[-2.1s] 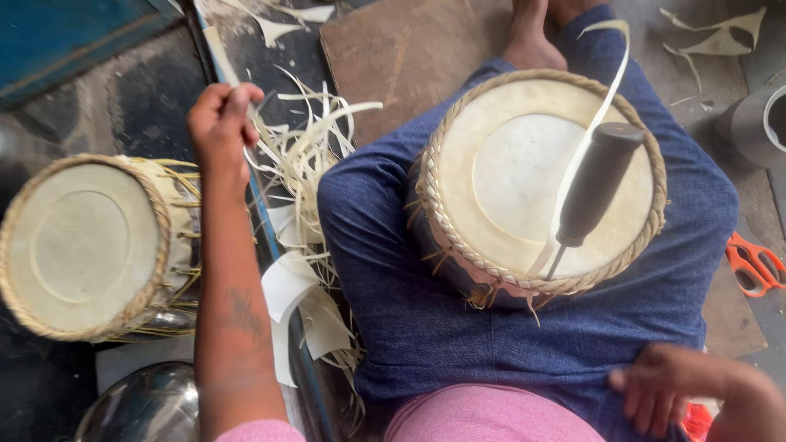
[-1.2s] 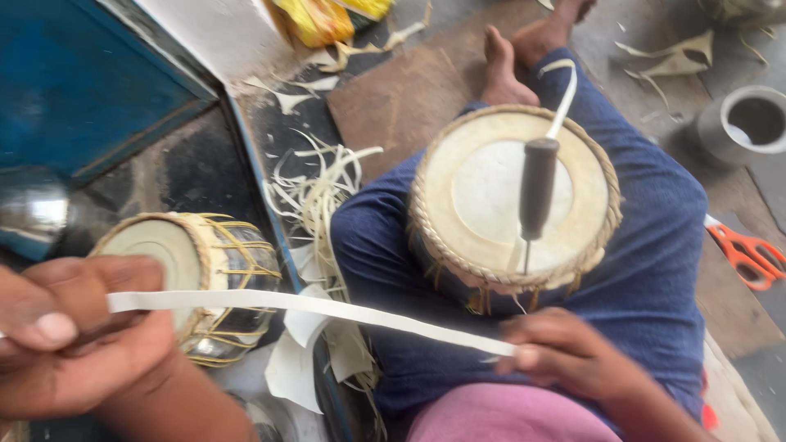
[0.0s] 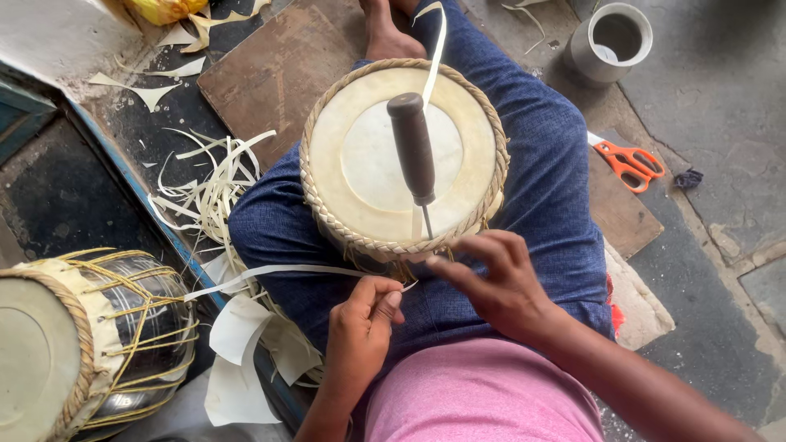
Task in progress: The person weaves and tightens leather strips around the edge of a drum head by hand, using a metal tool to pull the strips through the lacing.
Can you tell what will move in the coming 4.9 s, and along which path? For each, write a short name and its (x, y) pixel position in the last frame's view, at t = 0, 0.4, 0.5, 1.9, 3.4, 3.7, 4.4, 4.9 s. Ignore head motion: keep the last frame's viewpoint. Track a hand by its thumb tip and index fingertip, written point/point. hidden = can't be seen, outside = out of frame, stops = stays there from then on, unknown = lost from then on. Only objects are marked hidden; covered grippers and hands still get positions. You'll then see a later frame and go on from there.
wooden-handled awl: (414, 155) (414, 155) (414, 155) (423, 139) hidden (631, 191) (609, 248) (609, 248)
cream leather strip: (295, 269) (289, 269) (288, 270) (322, 253) (492, 226) (451, 203) (448, 231) (506, 144)
left hand: (396, 294)/(397, 291) (408, 281)/(410, 270) (405, 274)/(406, 268) (407, 271)/(410, 258) (436, 257)/(442, 246) (430, 262)/(437, 250) (424, 318)/(424, 320) (433, 342)/(441, 331)
right hand: (454, 272)/(434, 261) (403, 265)/(401, 259) (403, 266)/(399, 261) (375, 116)/(379, 94) unknown

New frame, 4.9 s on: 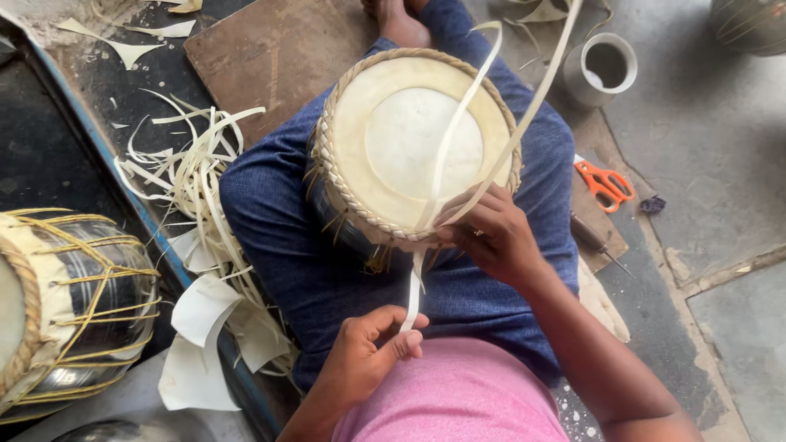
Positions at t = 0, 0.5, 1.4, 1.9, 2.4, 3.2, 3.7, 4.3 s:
metal tabla drum with braided rim: (415, 153) (415, 153) (415, 153) (415, 153) (415, 153) (402, 158) (398, 155) (395, 157)
wooden-handled awl: (594, 239) (594, 239) (594, 239) (571, 225) (561, 219) (651, 237) (531, 220) (520, 217)
cream leather strip: (513, 141) (524, 156) (488, 161) (471, 115) (451, 125) (442, 129) stops
left hand: (417, 332)/(423, 322) (419, 323)/(424, 316) (413, 251)/(414, 260) (397, 252)/(413, 258) (397, 249)/(404, 258) (431, 258)/(411, 232) (437, 258)/(421, 234) (439, 257)/(425, 236)
right hand: (446, 237)/(450, 213) (459, 240)/(457, 221) (448, 192)/(441, 194) (576, 204)/(585, 200) (550, 226)/(563, 211) (709, 206)/(705, 180) (579, 230)/(597, 187) (547, 217)/(539, 201)

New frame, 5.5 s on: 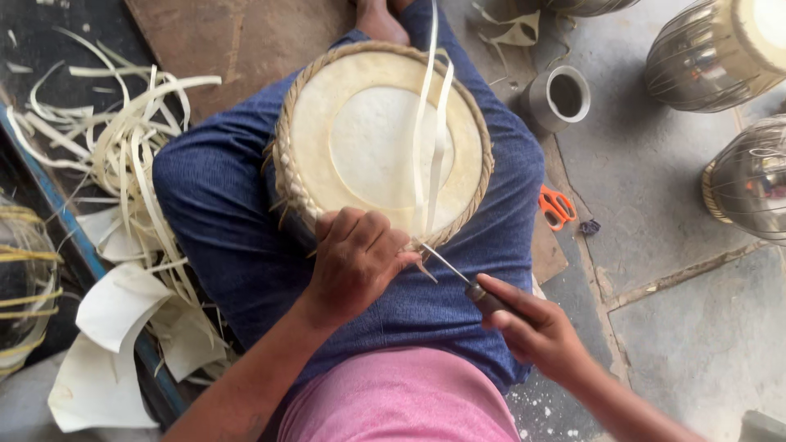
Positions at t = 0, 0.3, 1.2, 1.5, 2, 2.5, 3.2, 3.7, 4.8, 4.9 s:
metal tabla drum with braided rim: (381, 147) (391, 150) (434, 159) (434, 159) (434, 159) (434, 159) (412, 155) (410, 152) (414, 155) (406, 149)
wooden-handled awl: (486, 298) (444, 308) (448, 309) (459, 327) (487, 340) (461, 299) (435, 314) (434, 299) (574, 295) (574, 295)
cream leather strip: (441, 141) (441, 141) (448, 263) (459, 266) (459, 288) (488, 223) (558, 169) (545, 184) (479, 156) (479, 130)
left hand: (416, 261)/(405, 245) (410, 248)/(396, 228) (398, 185)/(399, 175) (481, 303)/(472, 286) (458, 274)/(448, 275) (457, 293)/(442, 295) (398, 228)/(384, 232) (417, 241)/(407, 241) (406, 261)/(407, 246) (403, 262)/(404, 248)
right hand: (493, 314)/(482, 277) (462, 307)/(427, 280) (468, 318)/(447, 319) (460, 306)/(443, 300) (457, 317)/(442, 309) (455, 307)/(453, 306) (415, 330)/(416, 284) (432, 320)/(418, 301) (400, 282)/(404, 276) (398, 282)/(404, 277)

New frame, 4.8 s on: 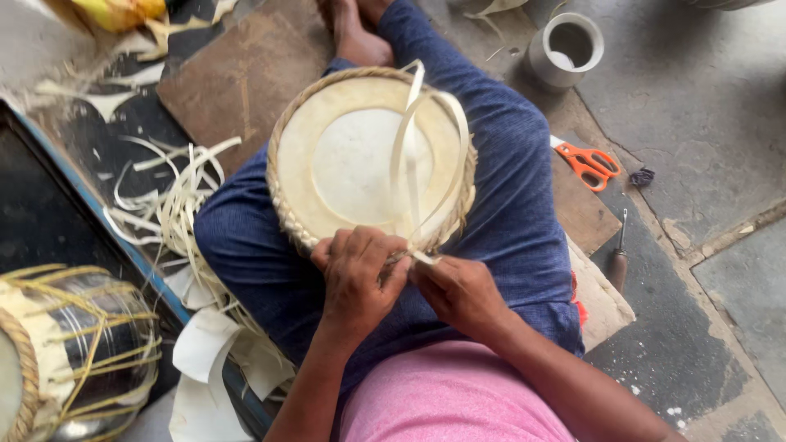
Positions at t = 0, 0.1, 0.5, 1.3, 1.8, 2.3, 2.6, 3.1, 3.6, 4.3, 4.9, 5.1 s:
wooden-handled awl: (618, 260) (618, 260) (618, 260) (618, 260) (618, 260) (618, 260) (618, 260) (616, 270) (568, 250) (508, 287) (483, 291) (461, 309)
cream leather strip: (464, 141) (460, 115) (463, 128) (417, 261) (421, 265) (423, 262) (421, 263) (471, 295) stops
right hand: (413, 279)/(418, 272) (414, 278)/(419, 273) (433, 262)/(446, 267) (435, 270)/(437, 273) (439, 265)/(429, 278) (437, 267)/(438, 283) (438, 261)/(434, 278) (609, 257)/(631, 262) (587, 277)/(580, 239) (518, 317)/(495, 267) (487, 305)/(481, 269) (480, 305)/(454, 282)

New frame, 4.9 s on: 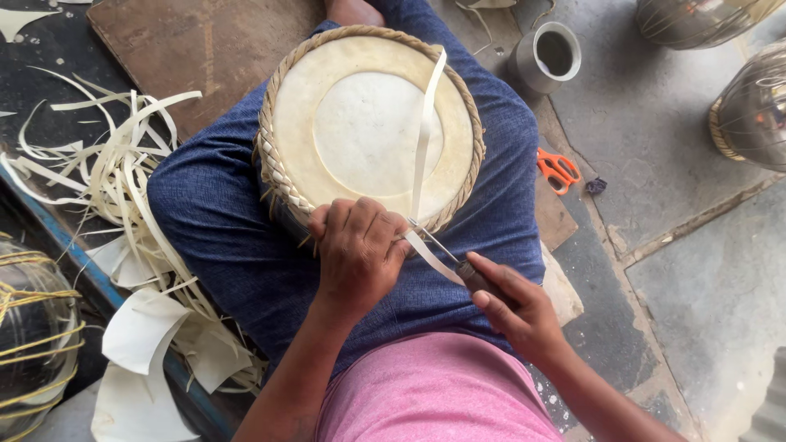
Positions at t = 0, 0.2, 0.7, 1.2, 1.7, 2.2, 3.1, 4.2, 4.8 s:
metal tabla drum with braided rim: (370, 135) (372, 140) (358, 142) (358, 142) (358, 142) (358, 142) (380, 124) (367, 125) (363, 114)
wooden-handled awl: (476, 279) (455, 296) (487, 305) (459, 293) (458, 287) (457, 278) (452, 271) (477, 270) (572, 254)
cream leather strip: (424, 133) (424, 133) (557, 181) (453, 246) (456, 257) (391, 355) (403, 77) (515, 270) (352, 128)
left hand: (413, 242)/(405, 230) (405, 250)/(400, 228) (467, 250)/(476, 241) (397, 188)/(389, 184) (408, 234)/(412, 223) (465, 309)/(458, 294) (404, 201)/(383, 207) (408, 212)/(403, 210) (414, 215)/(403, 209)
right hand: (482, 292)/(471, 257) (476, 292)/(445, 268) (510, 324)/(504, 294) (512, 295)/(495, 295) (484, 284)/(471, 290) (461, 322)/(460, 312) (458, 279)/(457, 254) (473, 298)/(465, 260) (568, 245)/(583, 243)

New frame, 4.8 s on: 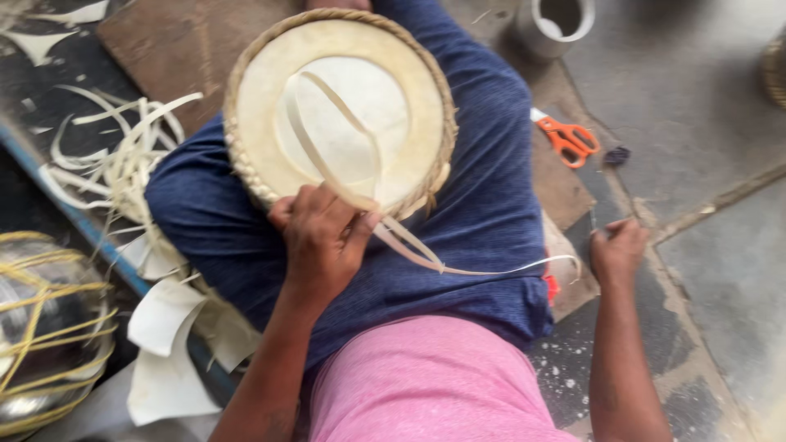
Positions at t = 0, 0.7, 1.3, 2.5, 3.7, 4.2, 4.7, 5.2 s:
metal tabla drum with braided rim: (340, 117) (341, 129) (351, 134) (363, 130) (366, 120) (355, 136) (333, 157) (329, 158)
wooden-handled awl: (597, 239) (604, 247) (604, 247) (604, 247) (621, 226) (619, 222) (474, 226) (428, 219)
cream leather strip: (307, 135) (484, 290) (403, 245) (407, 247) outside outside (309, 32) (300, 39)
cream leather strip: (473, 273) (473, 273) (473, 273) (460, 249) outside outside (254, 73) (211, 96)
left hand: (380, 215)/(371, 209) (379, 215)/(359, 216) (382, 225)/(370, 222) (379, 246)/(386, 230) (360, 82)/(334, 91) (333, 46)/(319, 55) (324, 96)/(299, 118) (383, 160)/(323, 121)
right hand: (592, 230)/(609, 227) (569, 342)/(580, 341) (410, 252)/(419, 251) (412, 259)/(419, 259) (601, 196)/(623, 189) (607, 216)/(616, 204) (478, 248)/(476, 198) (434, 238)/(432, 188)

